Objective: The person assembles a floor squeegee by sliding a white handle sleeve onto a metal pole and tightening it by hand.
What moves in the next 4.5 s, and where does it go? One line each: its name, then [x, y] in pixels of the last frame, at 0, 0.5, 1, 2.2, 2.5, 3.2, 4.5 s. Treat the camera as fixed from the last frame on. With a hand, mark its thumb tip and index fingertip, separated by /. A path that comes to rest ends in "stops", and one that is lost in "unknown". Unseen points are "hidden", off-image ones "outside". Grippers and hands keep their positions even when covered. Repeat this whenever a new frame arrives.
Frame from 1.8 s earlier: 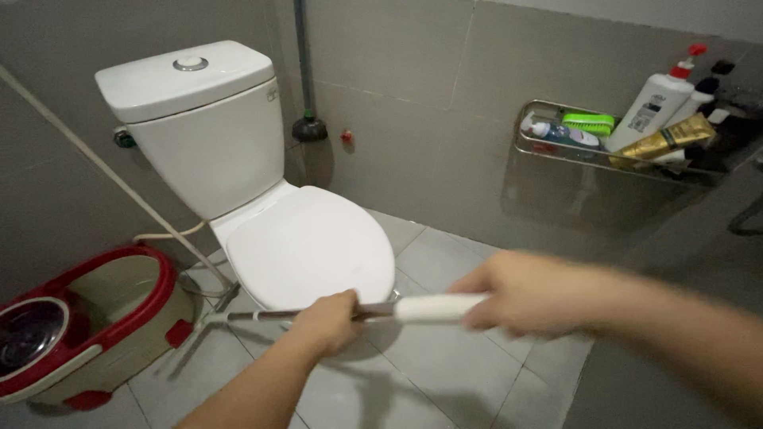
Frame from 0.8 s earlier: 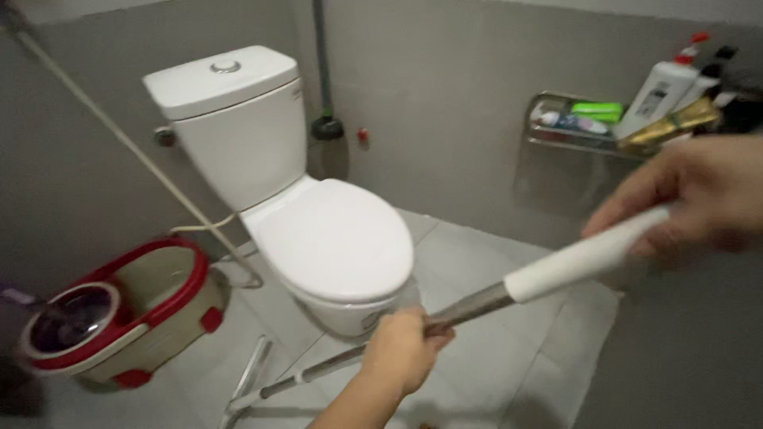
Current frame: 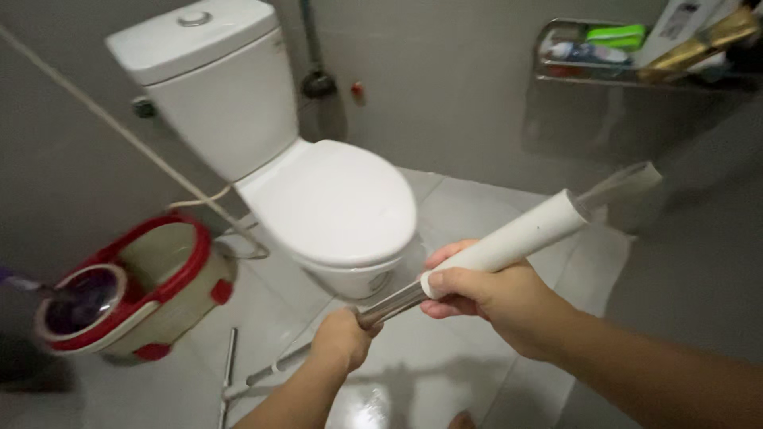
floor squeegee with metal pole and white handle: [384, 310] [557, 227] [579, 210] [654, 94] [627, 71] [551, 7] outside
left hand: [381, 324]/[363, 328] [551, 253]/[527, 256] [569, 238]/[543, 241] [652, 118]/[624, 138] [623, 112]/[616, 126] [542, 47]/[529, 54] outside
right hand: [437, 278]/[430, 271] [662, 146]/[652, 158] [707, 112]/[691, 112] outside outside outside outside

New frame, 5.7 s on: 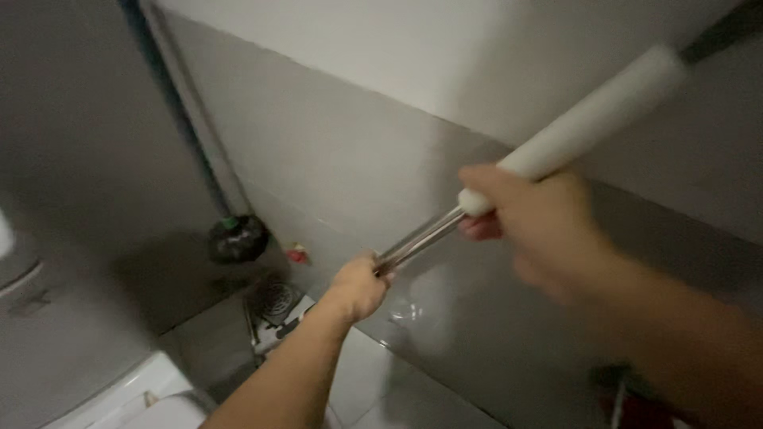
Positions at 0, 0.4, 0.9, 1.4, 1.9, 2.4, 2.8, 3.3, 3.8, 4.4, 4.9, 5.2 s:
floor squeegee with metal pole and white handle: [403, 251] [369, 250] [377, 260] [395, 247] [356, 236] [403, 248] [368, 248] [427, 228] [406, 233] [435, 274] [510, 360] [413, 316]
left hand: [389, 276]/[378, 266] [360, 275]/[351, 268] [366, 287]/[359, 277] [383, 274]/[375, 264] [348, 268]/[345, 258] [396, 273]/[383, 266] [362, 273]/[354, 265] [424, 252]/[411, 250] [405, 260]/[390, 257] [435, 296]/[426, 289] [515, 380]/[495, 357] [411, 337]/[409, 326]
right hand: [472, 171]/[476, 187] [446, 163]/[447, 173] [439, 188]/[445, 200] [471, 158]/[471, 174] [401, 154]/[408, 164] [486, 150]/[489, 165] [418, 152]/[422, 165] [505, 107]/[511, 112] [455, 109]/[459, 116] [529, 192]/[522, 164] [681, 314]/[642, 286] [517, 282]/[495, 258]

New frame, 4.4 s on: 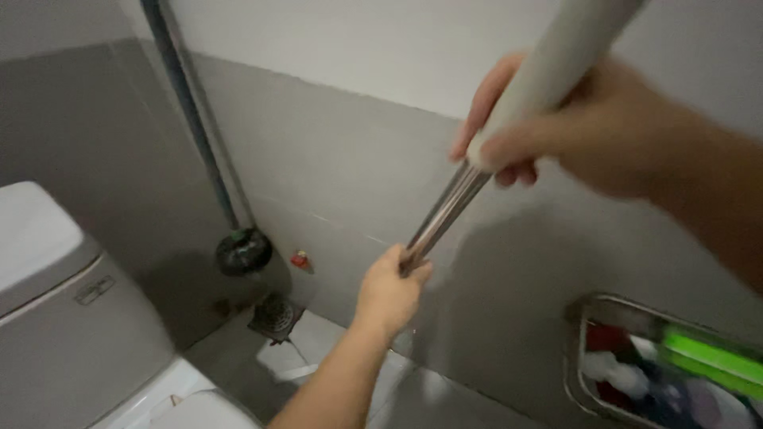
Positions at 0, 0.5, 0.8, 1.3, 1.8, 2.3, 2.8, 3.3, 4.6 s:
floor squeegee with metal pole and white handle: [427, 237] [491, 289] [414, 272] [451, 305] [644, 411] [607, 398] [504, 358] [594, 398] [440, 368]
left hand: [427, 266]/[419, 263] [499, 320]/[482, 308] [411, 304]/[408, 297] [442, 314]/[429, 311] [606, 417]/[589, 412] [555, 402]/[549, 396] [474, 368]/[463, 366] [562, 412]/[548, 401] [414, 375]/[405, 358]
right hand: [485, 153]/[478, 135] [578, 207]/[554, 193] [485, 211]/[469, 195] [578, 284]/[574, 271] outside outside [670, 362]/[649, 342] outside [532, 381]/[525, 361]

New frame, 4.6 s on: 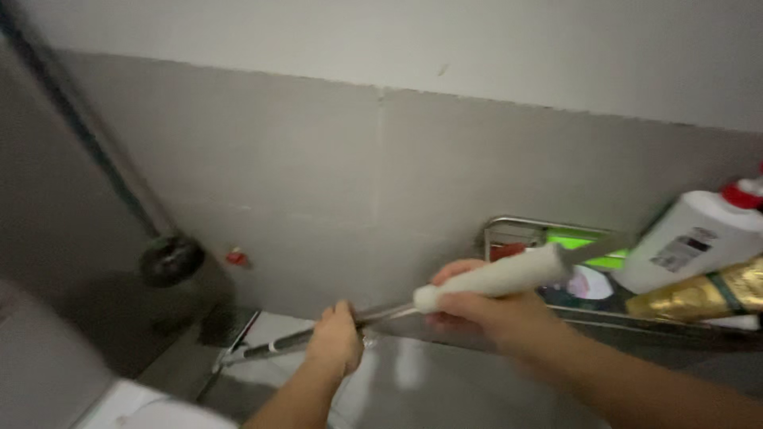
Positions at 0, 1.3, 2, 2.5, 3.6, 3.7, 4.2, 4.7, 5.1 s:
floor squeegee with metal pole and white handle: [376, 316] [464, 233] outside hidden hidden hidden hidden outside hidden
left hand: [361, 332]/[350, 320] [456, 275]/[440, 260] outside unknown
right hand: [441, 298]/[436, 285] outside unknown

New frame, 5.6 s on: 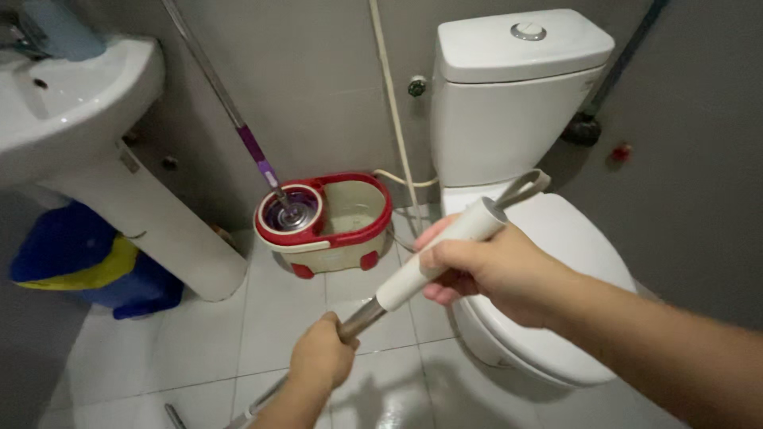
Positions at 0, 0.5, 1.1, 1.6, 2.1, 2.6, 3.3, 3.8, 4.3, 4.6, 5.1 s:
floor squeegee with metal pole and white handle: [358, 321] [498, 283] [486, 338] outside outside outside outside outside outside outside outside
left hand: [355, 343]/[339, 337] [465, 303]/[466, 284] [435, 347]/[441, 335] outside outside/[299, 420] outside outside outside outside outside outside
right hand: [433, 261]/[422, 252] [656, 231]/[632, 236] [701, 292]/[655, 285] outside outside unknown

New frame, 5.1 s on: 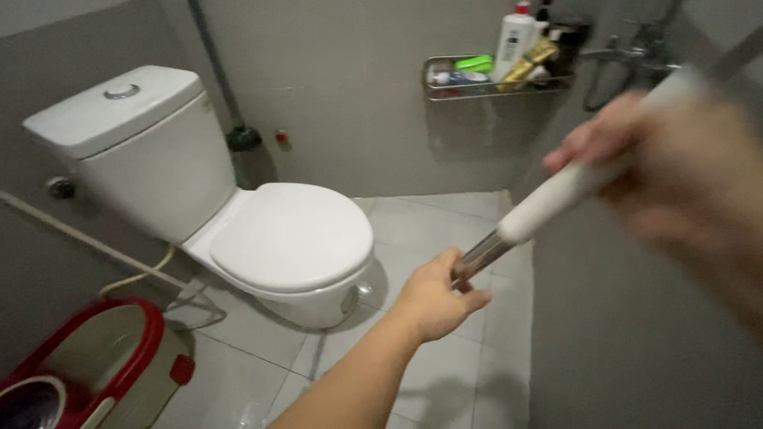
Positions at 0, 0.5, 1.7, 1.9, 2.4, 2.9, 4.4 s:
floor squeegee with metal pole and white handle: [475, 260] [412, 394] [504, 392] outside [523, 310] [580, 214] outside
left hand: [483, 298]/[464, 277] [412, 394]/[388, 387] [490, 387]/[463, 370] [415, 428]/[393, 421] [506, 330]/[485, 305] [559, 250]/[546, 247] outside/[631, 419]
right hand: [598, 144]/[611, 137] [659, 269]/[703, 237] outside [652, 271]/[705, 313] [752, 75]/outside outside outside

